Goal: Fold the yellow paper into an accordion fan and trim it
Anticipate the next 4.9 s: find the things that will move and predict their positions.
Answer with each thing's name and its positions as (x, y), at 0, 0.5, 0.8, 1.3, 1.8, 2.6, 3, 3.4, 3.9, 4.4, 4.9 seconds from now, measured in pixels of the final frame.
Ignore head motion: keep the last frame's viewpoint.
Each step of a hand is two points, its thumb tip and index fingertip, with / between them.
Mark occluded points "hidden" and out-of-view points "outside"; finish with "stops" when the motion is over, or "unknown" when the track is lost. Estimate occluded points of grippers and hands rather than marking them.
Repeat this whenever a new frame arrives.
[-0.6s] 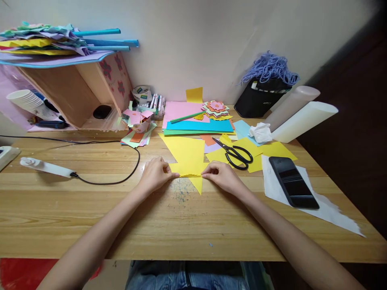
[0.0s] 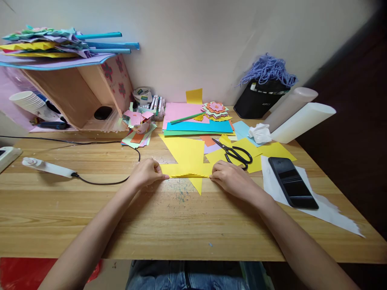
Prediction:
pleated yellow paper: (189, 171) (189, 171) (187, 171) (187, 171) (186, 172) (191, 178) (194, 192) (191, 181) stops
left hand: (170, 177)/(158, 176) (163, 178)/(160, 174) (164, 178)/(160, 175) (163, 178)/(160, 175) (176, 175)/(174, 171) (187, 177)/(186, 180) (190, 181)/(191, 183) (181, 177)/(185, 178) (182, 184)/(187, 178) (176, 183)/(173, 173) (176, 182)/(171, 173)
right hand: (214, 175)/(215, 184) (220, 178)/(223, 186) (207, 175)/(207, 178) (195, 180)/(189, 179) (192, 178)/(189, 180) (195, 177)/(193, 178) (198, 181)/(195, 183) (195, 175)/(192, 175) (196, 178)/(195, 179) (197, 177)/(194, 179) (215, 181)/(211, 182)

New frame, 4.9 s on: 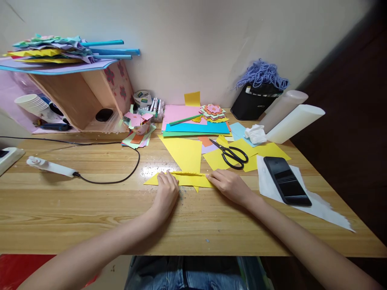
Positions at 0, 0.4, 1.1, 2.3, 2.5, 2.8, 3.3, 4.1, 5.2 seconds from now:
pleated yellow paper: (189, 180) (191, 179) (185, 179) (189, 166) (189, 173) (189, 171) stops
left hand: (175, 181)/(169, 173) (174, 180)/(168, 174) (174, 171)/(172, 172) (183, 172)/(189, 172) (185, 173)/(186, 178) (185, 173)/(184, 176) (182, 172)/(175, 174) (170, 174)/(161, 176) (161, 176)/(154, 176)
right hand: (212, 179)/(208, 181) (223, 179)/(220, 181) (188, 174)/(185, 173) (196, 171)/(192, 171) (192, 174)/(191, 176) (192, 173)/(192, 175) (196, 171)/(195, 172) (208, 170)/(209, 170) (212, 161)/(212, 162)

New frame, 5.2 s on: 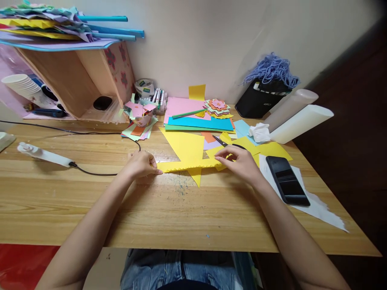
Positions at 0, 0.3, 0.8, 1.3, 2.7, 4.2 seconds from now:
pleated yellow paper: (188, 165) (187, 166) (186, 167) (185, 167) (190, 165) (190, 173)
left hand: (162, 170)/(155, 170) (162, 171)/(154, 170) (162, 172)/(155, 169) (162, 171)/(155, 170) (189, 168)/(185, 171) (181, 176)/(184, 174)
right hand: (216, 157)/(215, 158) (198, 172)/(188, 170) (194, 168)/(190, 165) (196, 170)/(189, 168) (193, 167)/(193, 170) (200, 173)/(196, 174)

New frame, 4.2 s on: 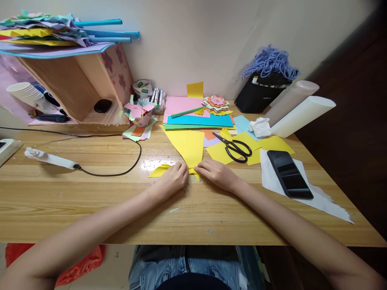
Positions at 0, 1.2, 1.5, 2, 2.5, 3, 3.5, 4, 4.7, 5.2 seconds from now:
left hand: (182, 174)/(185, 172) (164, 179)/(167, 169) (164, 179)/(167, 170) (167, 178)/(169, 170) (189, 167)/(187, 170) (189, 169)/(188, 170) (192, 168)/(190, 170) (187, 173)/(186, 175) (184, 168)/(178, 171) (177, 169)/(169, 172)
right hand: (201, 171)/(197, 171) (228, 175)/(218, 170) (233, 175)/(224, 171) (198, 168)/(190, 165) (194, 172)/(189, 171) (195, 170)/(197, 170) (199, 168)/(198, 168) (197, 169)/(197, 172) (198, 167)/(202, 168) (202, 166)/(211, 168)

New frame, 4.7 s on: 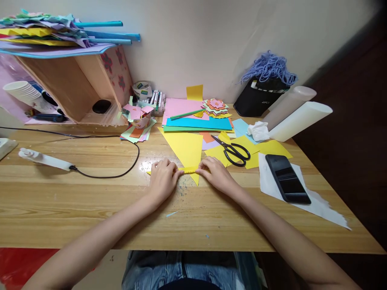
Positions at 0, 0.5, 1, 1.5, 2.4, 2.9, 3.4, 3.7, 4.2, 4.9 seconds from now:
left hand: (182, 171)/(176, 174) (175, 171)/(167, 174) (166, 171)/(158, 176) (158, 171)/(149, 178) (187, 180)/(192, 180) (191, 174)/(192, 176) (190, 173)/(190, 172) (189, 173)/(189, 170) (189, 176)/(188, 171) (187, 175)/(187, 174)
right hand: (197, 170)/(200, 171) (201, 169)/(210, 171) (211, 168)/(220, 170) (219, 168)/(228, 169) (220, 167)/(228, 169) (221, 167)/(227, 168) (204, 170)/(197, 169) (194, 172)/(190, 172) stops

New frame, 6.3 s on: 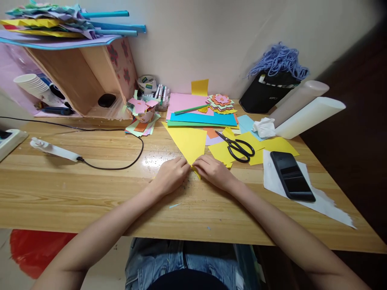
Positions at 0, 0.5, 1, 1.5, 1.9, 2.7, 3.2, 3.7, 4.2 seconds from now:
left hand: (187, 169)/(186, 172) (190, 169)/(191, 172) (182, 173)/(184, 171) (172, 166)/(175, 167) (168, 172)/(172, 170) (155, 179)/(164, 169) (154, 183)/(164, 172) (164, 175)/(167, 166) (193, 175)/(193, 166)
right hand: (196, 167)/(194, 168) (198, 168)/(197, 170) (202, 171)/(196, 171) (203, 165)/(196, 164) (205, 166)/(198, 166) (232, 167)/(224, 165) (236, 166)/(230, 158) (197, 171)/(197, 167) (197, 180)/(197, 172)

